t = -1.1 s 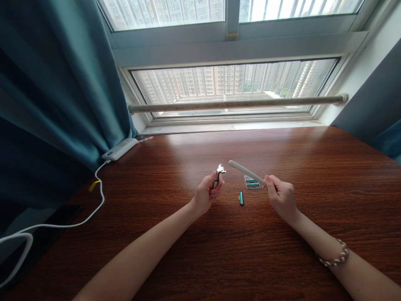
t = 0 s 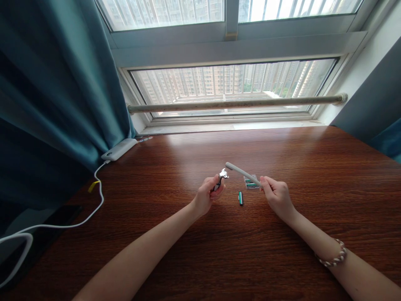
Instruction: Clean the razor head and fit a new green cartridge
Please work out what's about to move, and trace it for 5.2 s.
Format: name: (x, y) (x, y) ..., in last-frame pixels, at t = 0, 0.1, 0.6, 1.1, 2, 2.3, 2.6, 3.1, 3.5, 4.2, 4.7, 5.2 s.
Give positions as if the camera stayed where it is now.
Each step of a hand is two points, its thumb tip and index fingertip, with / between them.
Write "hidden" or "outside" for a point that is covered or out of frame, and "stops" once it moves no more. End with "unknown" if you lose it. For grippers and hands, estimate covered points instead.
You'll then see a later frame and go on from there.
left hand: (218, 176)/(215, 194) (218, 176)/(216, 194) (217, 174)/(216, 194) (220, 172)/(217, 194) (221, 173)/(225, 182) (221, 173)/(225, 183) (220, 174)/(224, 182) (219, 176)/(225, 183) (220, 177)/(226, 184) stops

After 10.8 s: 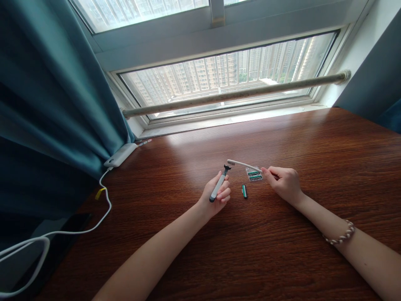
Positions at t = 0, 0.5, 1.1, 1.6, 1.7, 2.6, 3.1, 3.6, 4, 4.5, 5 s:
grey and black razor handle: (219, 184) (221, 183) (223, 177) (224, 177) (224, 177) (223, 177) (213, 180) (213, 180) (213, 180) (213, 180) hidden
pale toothbrush with dark bristles: (246, 166) (251, 164) (246, 164) (244, 166) (248, 164) (249, 162) (249, 163) (248, 162) (248, 165) (247, 175) (245, 172)
green razor cartridge: (244, 191) (244, 191) (244, 191) (244, 191) (244, 191) (244, 191) (244, 191) (246, 190) (237, 184) (229, 179) (228, 175)
left hand: (221, 173)/(227, 180) (225, 173)/(225, 179) (229, 176)/(223, 178) (231, 177)/(225, 180) (230, 177)/(225, 180) (229, 181)/(225, 175) (247, 198)/(248, 185) (251, 202)/(252, 184) (244, 194)/(239, 179) (236, 185)/(229, 174) (234, 182)/(229, 169)

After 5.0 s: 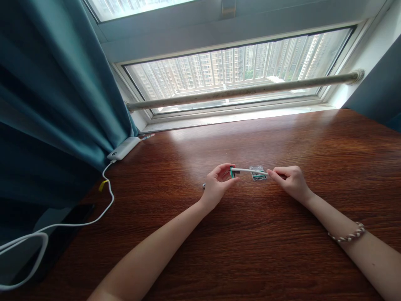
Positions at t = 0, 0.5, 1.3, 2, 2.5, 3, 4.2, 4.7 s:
green razor cartridge: (232, 173) (232, 173) (228, 171) (231, 172) (231, 173) (230, 170) (247, 185) (227, 168)
left hand: (239, 180)/(234, 167) (238, 180)/(234, 166) (236, 177)/(227, 166) (237, 179)/(232, 166) (238, 179)/(234, 167) (233, 175)/(233, 165) (239, 178)/(254, 191) (223, 169)/(232, 164)
right hand: (269, 173)/(281, 184) (270, 172)/(283, 183) (272, 169)/(280, 183) (271, 170)/(280, 183) (268, 174)/(278, 185) (269, 172)/(278, 183) (254, 185)/(258, 187) (264, 179)/(263, 188)

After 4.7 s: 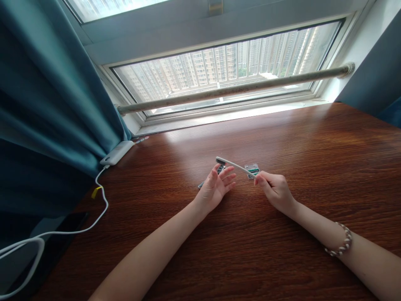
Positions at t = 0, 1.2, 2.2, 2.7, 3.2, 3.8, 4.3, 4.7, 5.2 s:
pale toothbrush with dark bristles: (238, 166) (234, 173) (241, 164) (238, 170) (243, 164) (240, 167) (238, 170) (239, 169) (246, 162)
left hand: (215, 171)/(225, 165) (209, 165)/(222, 163) (217, 170)/(221, 162) (218, 170)/(222, 162) (218, 170)/(221, 164) (215, 167)/(222, 169) (214, 165)/(221, 173) (214, 166)/(222, 173) (228, 180)/(221, 172)
right hand: (257, 178)/(257, 187) (253, 181)/(255, 183) (258, 177)/(259, 179) (257, 179)/(258, 181) (261, 173)/(262, 181) (257, 175)/(260, 182) (256, 177)/(259, 184) (256, 176)/(256, 180) (264, 166)/(263, 176)

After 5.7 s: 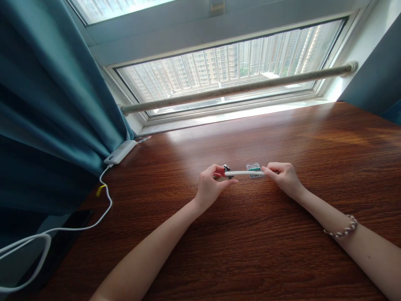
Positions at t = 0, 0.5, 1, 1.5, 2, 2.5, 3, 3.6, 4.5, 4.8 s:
pale toothbrush with dark bristles: (246, 172) (247, 171) (247, 174) (248, 170) (246, 172) (245, 165) (250, 165) (251, 160) (243, 165) (242, 165)
green razor cartridge: (229, 175) (232, 178) (231, 178) (230, 176) (230, 175) (239, 181) (244, 188) (243, 183) (226, 167) (227, 167)
left hand: (234, 184)/(228, 174) (239, 187)/(229, 177) (238, 187)/(230, 174) (236, 184)/(229, 170) (236, 183)/(230, 170) (242, 193)/(241, 174) (251, 205)/(247, 180) (247, 193)/(245, 176) (228, 172)/(225, 163) (227, 172)/(227, 166)
right hand: (262, 168)/(273, 180) (267, 166)/(278, 178) (267, 166)/(277, 179) (267, 165)/(276, 179) (266, 166)/(275, 180) (248, 188)/(245, 188) (249, 188)/(251, 192) (255, 181)/(255, 191) (262, 168)/(276, 183) (261, 170)/(276, 184)

